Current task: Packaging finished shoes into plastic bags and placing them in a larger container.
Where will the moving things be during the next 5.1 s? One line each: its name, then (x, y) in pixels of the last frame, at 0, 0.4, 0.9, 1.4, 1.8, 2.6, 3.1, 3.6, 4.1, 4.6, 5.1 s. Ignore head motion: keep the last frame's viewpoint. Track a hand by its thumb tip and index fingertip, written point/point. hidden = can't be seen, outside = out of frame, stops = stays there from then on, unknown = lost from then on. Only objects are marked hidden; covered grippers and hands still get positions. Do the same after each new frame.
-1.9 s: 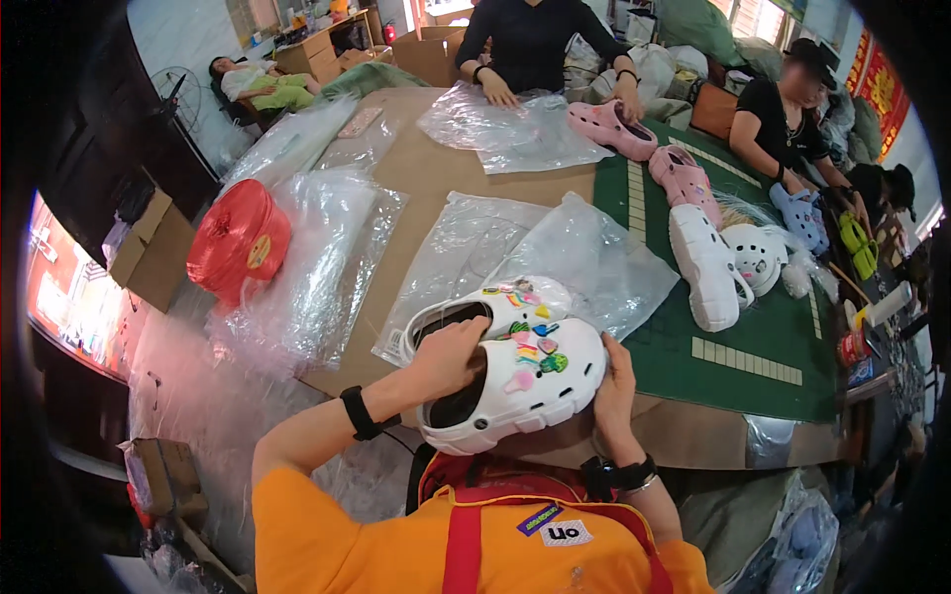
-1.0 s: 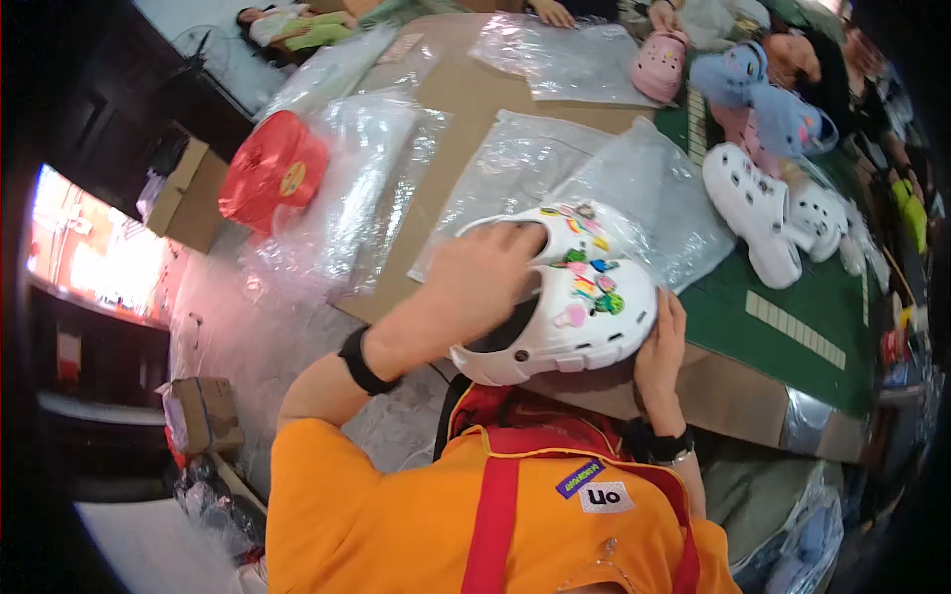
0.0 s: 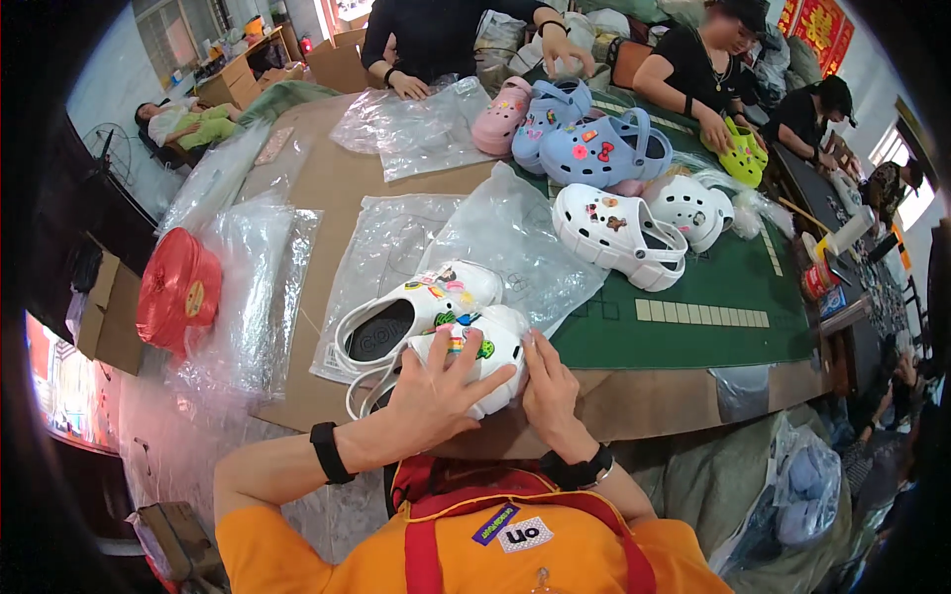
white clog with colorful charms: (423, 304) (423, 304) (423, 304) (423, 304) (423, 304) (423, 304) (415, 301) (424, 357) (412, 352) (399, 349) (398, 348)
white clog with colorful charms: (453, 364) (451, 361) (450, 363) (451, 361) (452, 360) (447, 369) (451, 372) (480, 425) (475, 416) (457, 411) (458, 412)
clear printed plastic shoe bag: (513, 249) (513, 249) (513, 249) (513, 249) (509, 254) (514, 253) (507, 253) (508, 282) (499, 291) (488, 291) (485, 293)
left hand: (471, 421)/(511, 373) (474, 412)/(511, 364) (476, 412)/(514, 365) (482, 402)/(508, 346) (482, 392)/(509, 340) (448, 381)/(479, 348) (412, 364)/(411, 326) (441, 428)/(441, 377) (415, 437)/(415, 389) (423, 408)/(404, 384) (416, 401)/(408, 379)
right hand: (533, 369)/(526, 337) (528, 368)/(526, 339) (538, 373)/(530, 345) (539, 370)/(530, 343) (535, 359)/(539, 343) (526, 369)/(536, 356) (530, 375)/(537, 363) (568, 411)/(571, 405) (550, 422)/(554, 414) (525, 410)/(531, 398) (520, 420)/(523, 416)

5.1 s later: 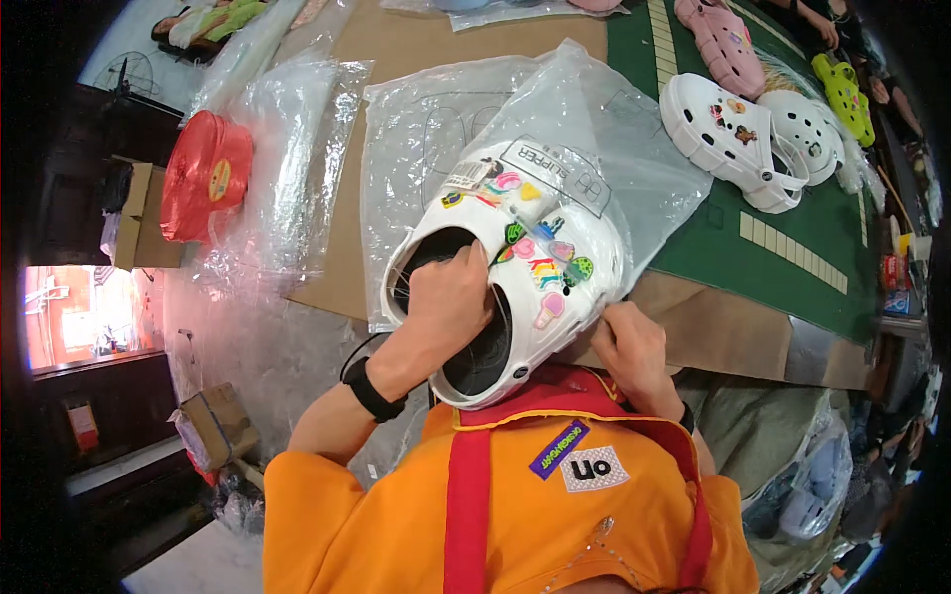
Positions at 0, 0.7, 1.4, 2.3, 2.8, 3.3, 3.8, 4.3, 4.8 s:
white clog with colorful charms: (468, 223) (479, 221) (487, 227) (491, 251) (489, 252) (490, 252) (487, 247) (483, 259) (485, 263)
white clog with colorful charms: (530, 304) (564, 291) (575, 285) (591, 307) (584, 297) stops
clear printed plastic shoe bag: (580, 163) (567, 156) (552, 159) (557, 187) (558, 179) (559, 183) (557, 187) (553, 192) (553, 196)
left hand: (481, 287)/(475, 259) (521, 303)/(509, 252) (442, 205)/(452, 183) (446, 265)/(462, 242) (453, 238)/(458, 226) (452, 250)/(453, 238) (466, 247)/(466, 239) (459, 288)/(460, 277) (468, 276)/(468, 269)
right hand: (600, 325)/(606, 321) (619, 310)/(627, 299) (626, 299)/(637, 296) (639, 339)/(644, 340) (633, 317)/(640, 312) (629, 323)/(634, 323) (615, 317)/(624, 322) (620, 342)/(630, 345) (608, 327)/(628, 319)

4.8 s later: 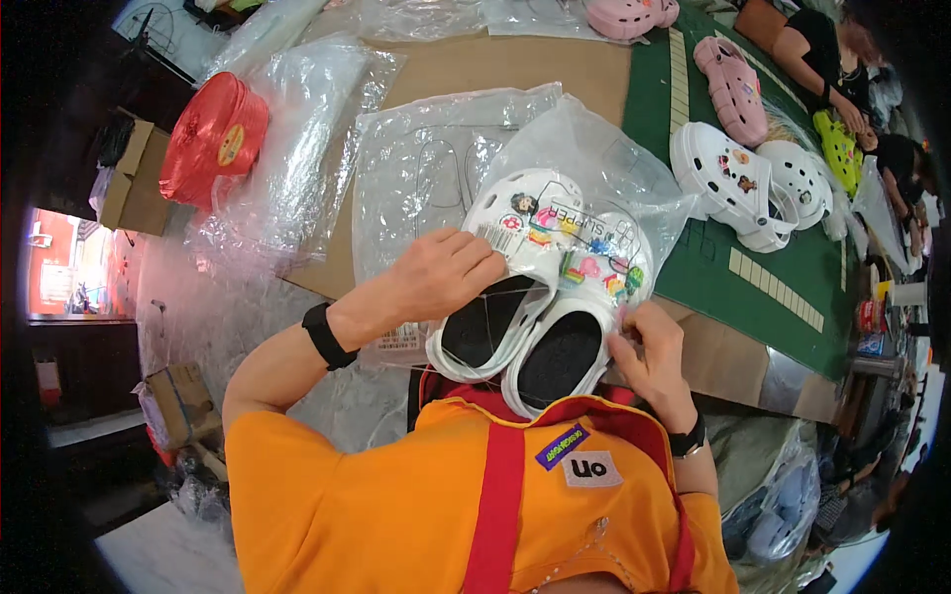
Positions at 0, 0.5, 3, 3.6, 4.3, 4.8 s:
white clog with colorful charms: (510, 264) (506, 264) (537, 295) (594, 142) (609, 80) (592, 48)
white clog with colorful charms: (584, 309) (582, 305) (620, 322) (747, 207) (757, 132) (739, 89)
clear printed plastic shoe bag: (582, 211) (570, 211) (588, 252) (639, 218) (633, 179) (634, 142)
left hand: (484, 277)/(486, 270) (480, 280)/(488, 268) (474, 342)/(476, 327) (497, 132)/(511, 104) (519, 64)/(535, 43) (514, 18)/outside
right hand: (608, 339)/(627, 333) (586, 327)/(616, 311) (640, 391)/(647, 378) (759, 227)/(755, 196) (772, 138)/(756, 137) (771, 114)/(755, 79)

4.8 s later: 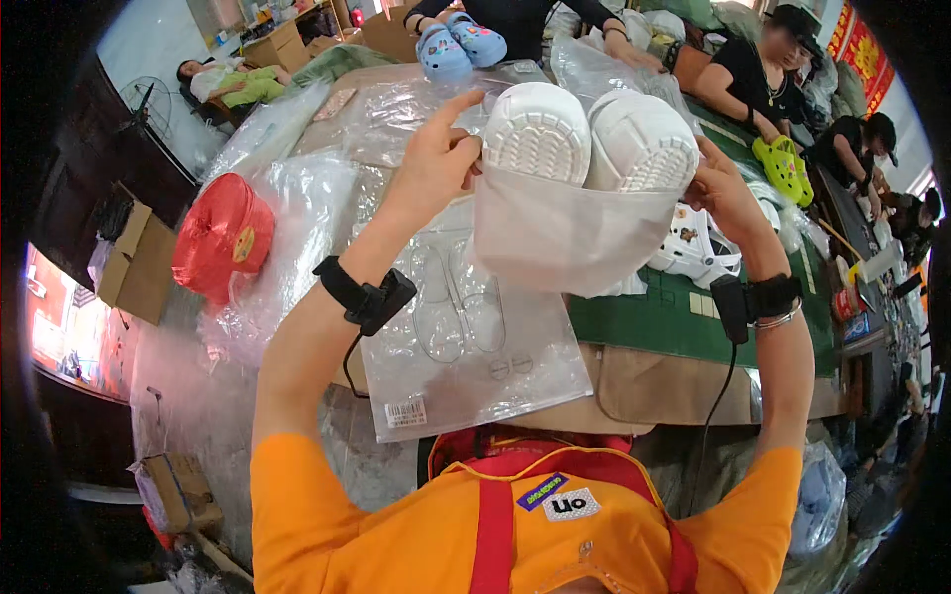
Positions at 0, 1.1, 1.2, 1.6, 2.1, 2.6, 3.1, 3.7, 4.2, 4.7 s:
white clog with colorful charms: (535, 156) (485, 250) (485, 250) (503, 237) (508, 243) (503, 246) (508, 236) (484, 222) (471, 238) (464, 242)
white clog with colorful charms: (639, 160) (546, 268) (549, 267) (555, 261) (535, 270) (515, 279) stops
clear printed plastic shoe bag: (576, 223) (528, 239) (528, 235) (546, 235) (543, 245) (541, 246) (536, 232) (509, 231) (498, 255) (485, 270)
left hand: (476, 143)/(481, 101) (521, 375)/(530, 326) (524, 367)/(532, 318) (522, 356)/(518, 293) (509, 356)/(506, 301) (465, 265)/(460, 264) (484, 297)/(462, 257) (460, 314)/(423, 272) (448, 315)/(423, 287) (389, 331)/(383, 320)
right hand: (682, 166)/(667, 141) (581, 324)/(585, 314) (579, 322)/(583, 313) (566, 335)/(574, 327) (560, 364)/(565, 352) (500, 243)/(496, 232) (491, 246)/(487, 242) (450, 318)/(437, 306) (435, 338)/(437, 333) (489, 410)/(465, 392)

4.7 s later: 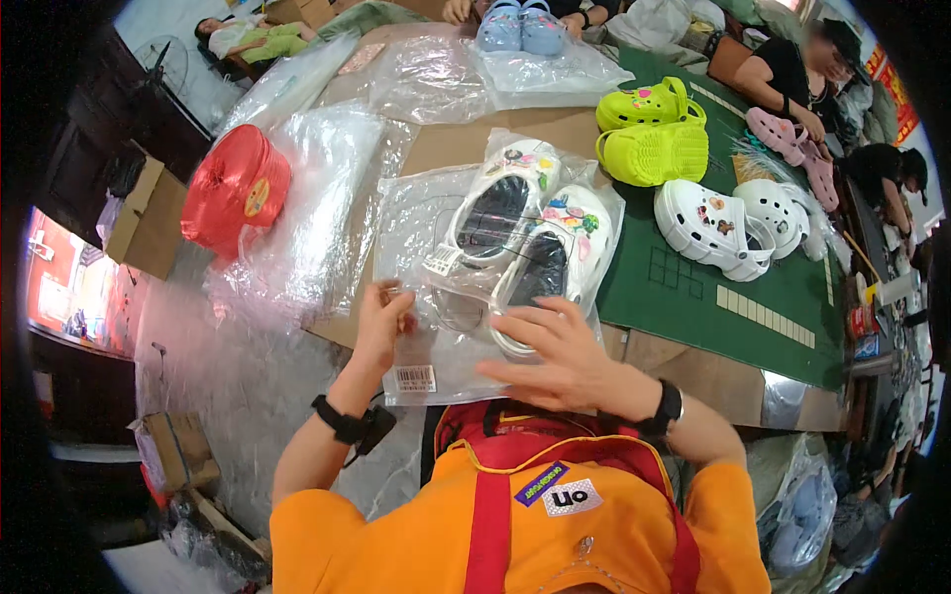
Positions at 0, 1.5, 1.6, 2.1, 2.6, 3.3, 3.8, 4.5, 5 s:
white clog with colorful charms: (502, 205) (545, 199) (556, 208) (566, 217) (572, 228) (571, 231) (571, 231) (566, 220) (572, 228)
white clog with colorful charms: (557, 260) (598, 246) (611, 257) (621, 271) (631, 266) (628, 271) stops
clear printed plastic shoe bag: (523, 238) (562, 237) (576, 243) (579, 264) (584, 272) (579, 278) (592, 275) (584, 272) (585, 283)
left hand: (408, 294)/(402, 281) (541, 336)/(534, 331) (543, 346)/(537, 337) (543, 351)/(545, 341) (575, 346)/(570, 336) (516, 351)/(523, 336) (598, 302)/(608, 290) (556, 269)/(574, 242) (545, 312)/(573, 282)
right hand: (511, 388)/(490, 369) (563, 361)/(563, 352) (551, 376)/(548, 368) (559, 399)/(560, 391) (606, 385)/(612, 377) (603, 396)/(610, 391) (602, 395)/(610, 392) (611, 386)/(613, 391) (620, 387)/(626, 379)

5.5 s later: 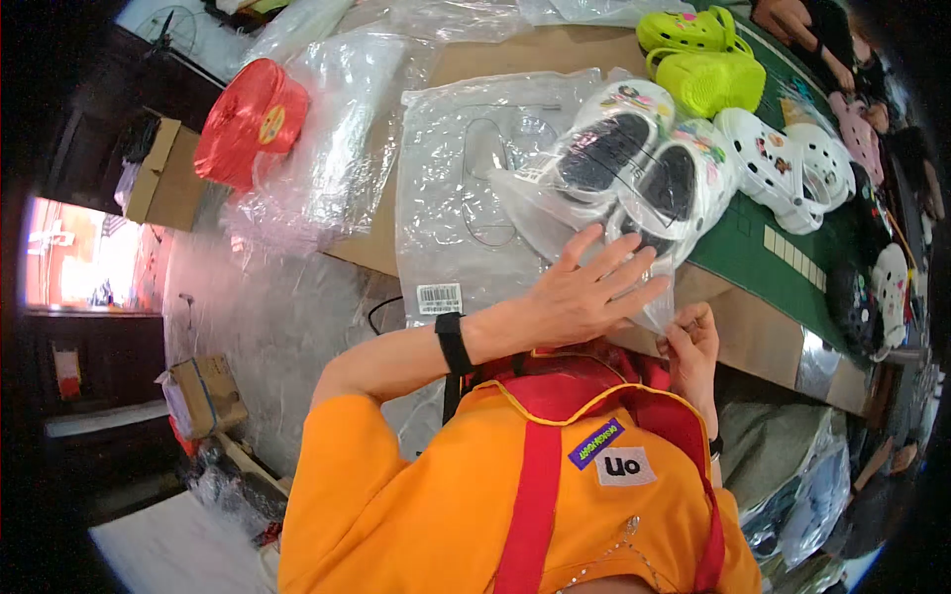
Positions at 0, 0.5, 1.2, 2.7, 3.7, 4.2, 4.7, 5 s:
left hand: (624, 306)/(655, 286) (504, 189)/(507, 214) (489, 192)/(482, 209) (636, 325)/(650, 315) (555, 243)/(558, 235) (591, 278)/(614, 267) (614, 308)/(645, 296) (624, 303)/(643, 294)
right hand: (669, 324)/(682, 319) (704, 321)/(716, 318) (689, 334)/(703, 330) (683, 333)/(694, 329) (686, 341)/(703, 336) (688, 341)/(704, 333) (698, 333)/(688, 324) (703, 328)/(690, 313)

